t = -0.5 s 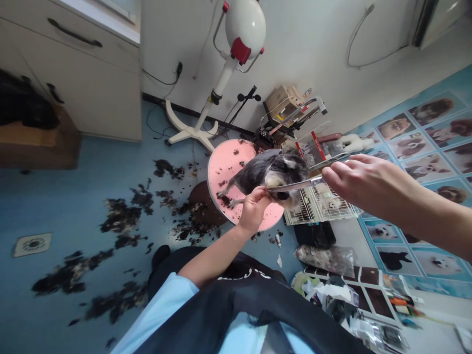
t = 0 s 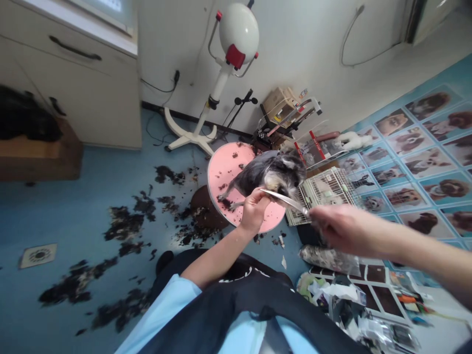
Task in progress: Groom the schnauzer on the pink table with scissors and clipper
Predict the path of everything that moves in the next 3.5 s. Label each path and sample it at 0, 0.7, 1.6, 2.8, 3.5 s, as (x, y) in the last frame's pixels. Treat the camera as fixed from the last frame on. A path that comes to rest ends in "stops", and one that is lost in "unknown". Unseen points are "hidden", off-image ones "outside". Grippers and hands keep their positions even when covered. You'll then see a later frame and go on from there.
curved silver grooming scissors: (301, 204) (296, 238) (292, 237) (262, 240) (294, 253)

